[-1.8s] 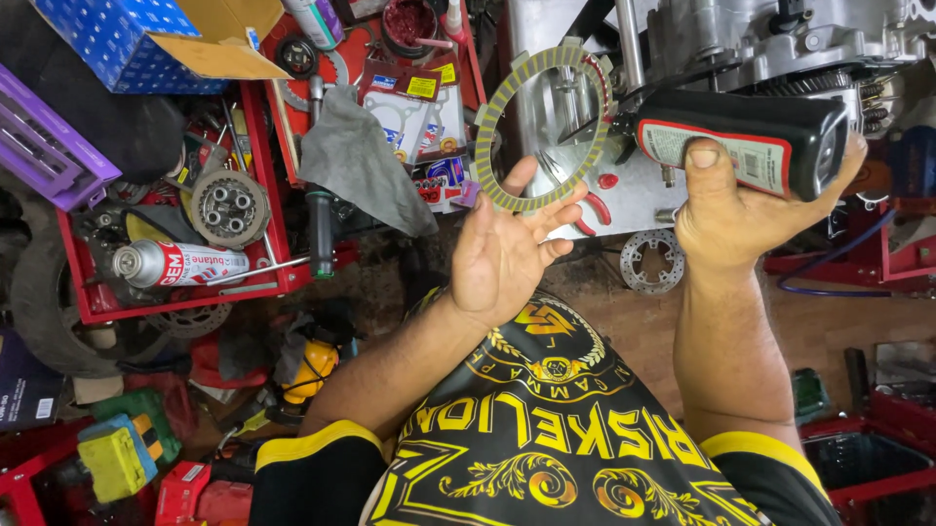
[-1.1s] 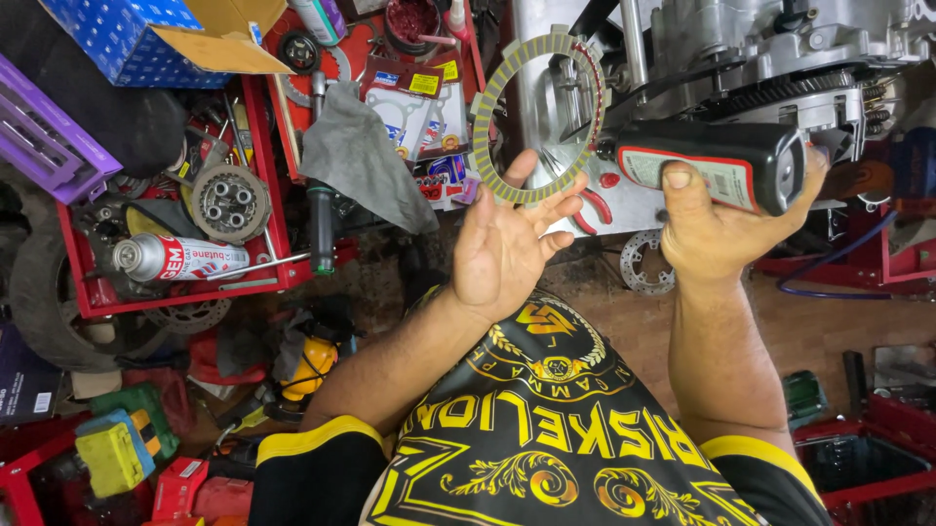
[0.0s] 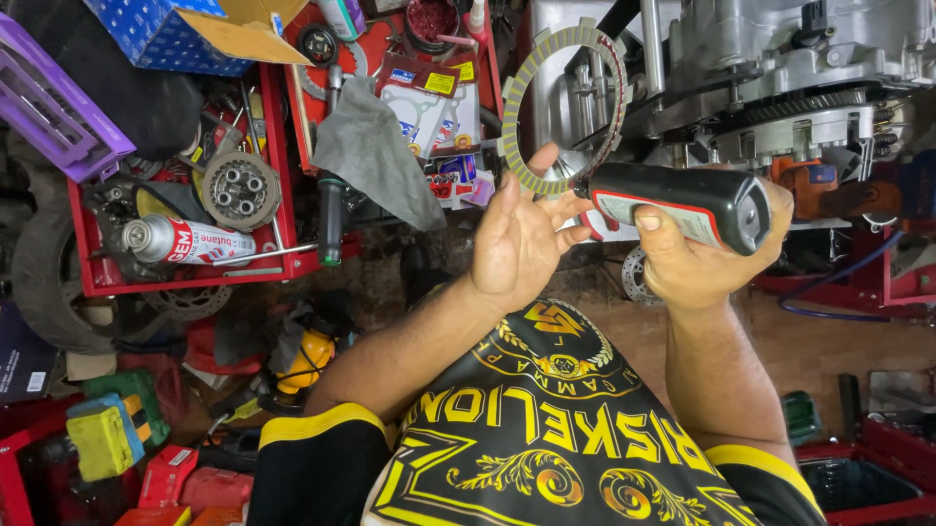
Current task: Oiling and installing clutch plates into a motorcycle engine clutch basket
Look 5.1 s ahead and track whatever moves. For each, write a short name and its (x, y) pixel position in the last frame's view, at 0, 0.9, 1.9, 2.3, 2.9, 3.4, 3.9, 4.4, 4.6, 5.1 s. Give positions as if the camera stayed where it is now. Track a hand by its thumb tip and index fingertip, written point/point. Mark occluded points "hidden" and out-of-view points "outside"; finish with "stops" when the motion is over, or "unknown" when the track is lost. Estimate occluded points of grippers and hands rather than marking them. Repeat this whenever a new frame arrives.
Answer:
black oil bottle with red label: (677, 205) (661, 197) (708, 157) (744, 131) (804, 98) (829, 100) (867, 145) (814, 250) (771, 243) (773, 215)
olive segmented clutch friction plate: (565, 111) (591, 114) (613, 138) (614, 141) (619, 145) (621, 149) (619, 152) (619, 174) (651, 187) (740, 224)
left hand: (509, 179)/(556, 151) (533, 180)/(572, 155) (551, 194)/(585, 163) (554, 197)/(589, 167) (554, 197)/(588, 169) (557, 196)/(591, 168) (557, 197)/(590, 165) (585, 223)/(558, 147) (624, 246)/(599, 147) (688, 274)/(738, 229)
right hand: (647, 213)/(726, 187) (635, 211)/(720, 177) (669, 172)/(787, 127) (707, 149)/(881, 119) (759, 105)/outside (782, 109)/outside (832, 146)/(907, 163) (795, 250)/(774, 246) (752, 248)/(733, 252) (760, 218)/(755, 209)

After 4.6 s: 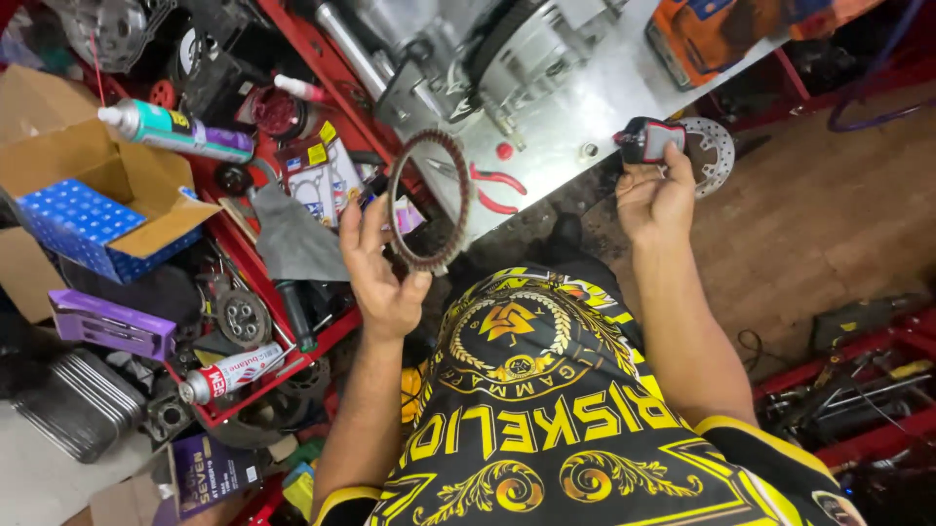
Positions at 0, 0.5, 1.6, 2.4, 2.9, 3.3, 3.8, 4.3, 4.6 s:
black oil bottle with red label: (651, 142) (649, 102) (657, 88) stops
olive segmented clutch friction plate: (429, 200) (517, 194) (595, 141) (594, 119) (552, 79) (551, 80) (544, 71) hidden hidden
left hand: (431, 269)/(347, 205) (515, 257)/(466, 231) (577, 222)/(512, 165) (600, 207)/(535, 123) (590, 189)/(508, 111) (584, 189)/(501, 117) (572, 172)/(487, 103) (553, 151)/(495, 94) (409, 226)/(376, 196)
right hand: (669, 139)/(656, 150) (678, 89)/(672, 79) (702, 158)/(703, 163) (650, 115)/(650, 103) (605, 94)/(611, 54) (607, 92)/(616, 46) (599, 101)/(605, 42) (626, 81)/(644, 10) (636, 131)/(633, 102)

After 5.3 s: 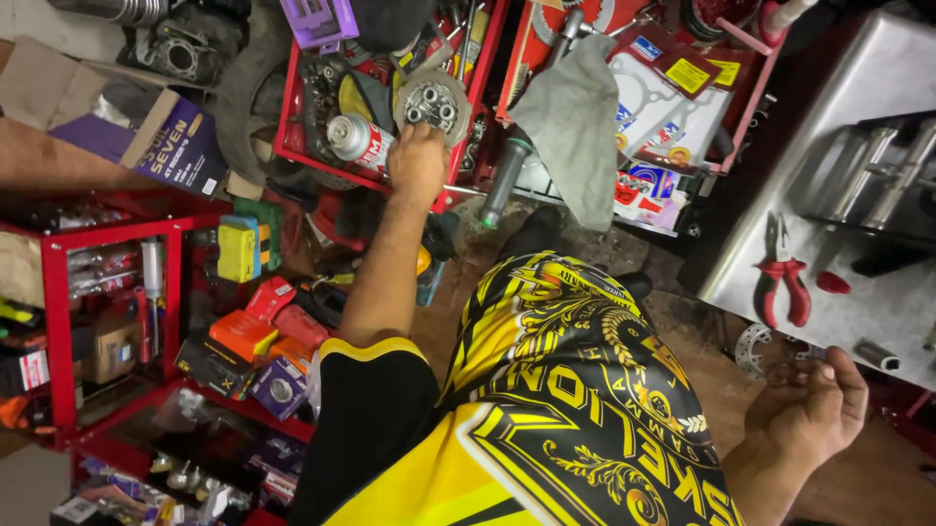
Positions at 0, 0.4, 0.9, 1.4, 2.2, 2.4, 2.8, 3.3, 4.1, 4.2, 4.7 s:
toothed steel clutch plate: (431, 107) (427, 97) (526, 156) (760, 318) outside outside outside outside outside hidden hidden
left hand: (447, 151)/(439, 141) (433, 114)/(428, 118) (478, 126)/(489, 116) (764, 287)/(769, 275) outside outside outside outside outside outside (675, 228)/(677, 196)
right hand: (818, 369)/(836, 361) (767, 329)/(780, 318) (687, 270)/(696, 247) (828, 338)/(801, 337) outside outside outside outside outside outside outside

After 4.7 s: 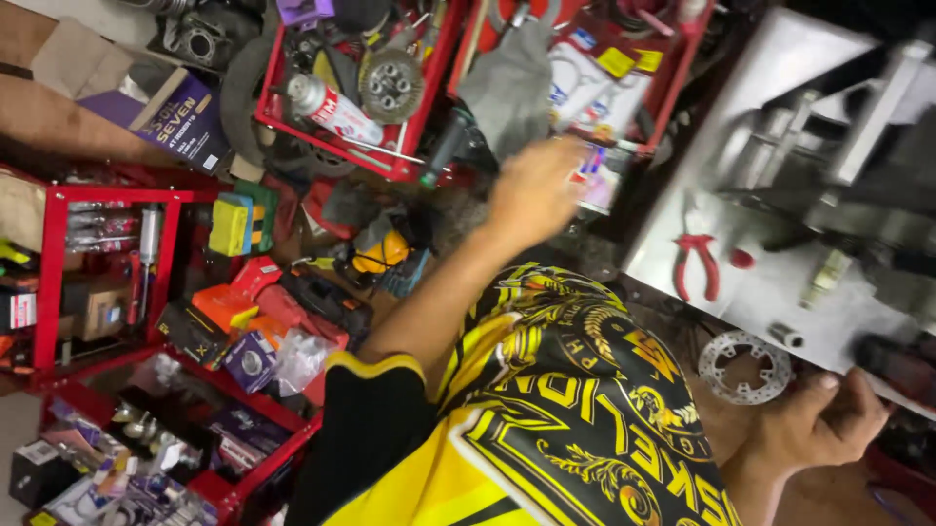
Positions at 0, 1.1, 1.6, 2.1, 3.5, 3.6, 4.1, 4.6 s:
black oil bottle with red label: (885, 361) (885, 361) (885, 361) (885, 361) (874, 358) (890, 360) (922, 484) outside
olive segmented clutch friction plate: (390, 85) (391, 78) (425, 44) (643, 264) (757, 351) (762, 347) (749, 340) (742, 363)
left hand: (584, 185)/(587, 155) (396, 118)/(396, 110) (398, 91)/(408, 80) (577, 265)/(623, 187) (668, 369)/(727, 303) (665, 359)/(733, 300) (657, 343)/(717, 294) (650, 372)/(726, 314)
right hand: (835, 379)/(854, 374) (621, 256)/(633, 253) (611, 259)/(619, 252) (671, 302)/(672, 290) (840, 350)/(870, 372) (849, 367)/(878, 381) (901, 500)/outside outside

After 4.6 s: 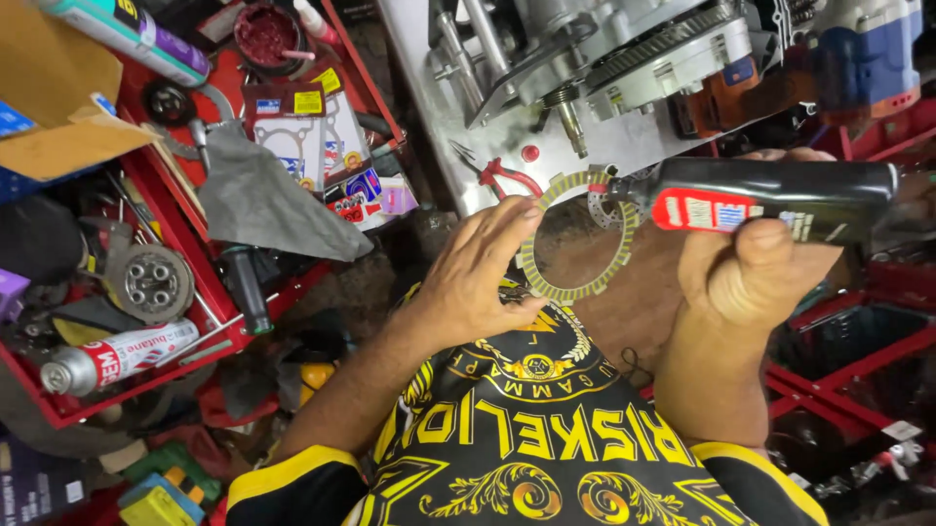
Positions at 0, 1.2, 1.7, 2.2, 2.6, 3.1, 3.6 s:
black oil bottle with red label: (768, 202) (655, 193) (673, 179) (686, 166) (699, 162) (706, 168) (708, 183)
olive segmented clutch friction plate: (578, 237) (556, 241) (556, 236) (551, 230) (547, 223) (541, 216) (533, 213)
left hand: (541, 298)/(535, 215) (526, 301)/(515, 221) (526, 298)/(512, 215) (522, 293)/(503, 211) (520, 291)/(497, 206) (520, 283)/(486, 201) (515, 275)/(476, 198)
right hand: (764, 227)/(820, 166) (624, 200)/(710, 157) (637, 184)/(729, 144) (655, 168)/(743, 130) (673, 161)/(761, 132) (682, 164)/(767, 142) (685, 179)/(764, 155)

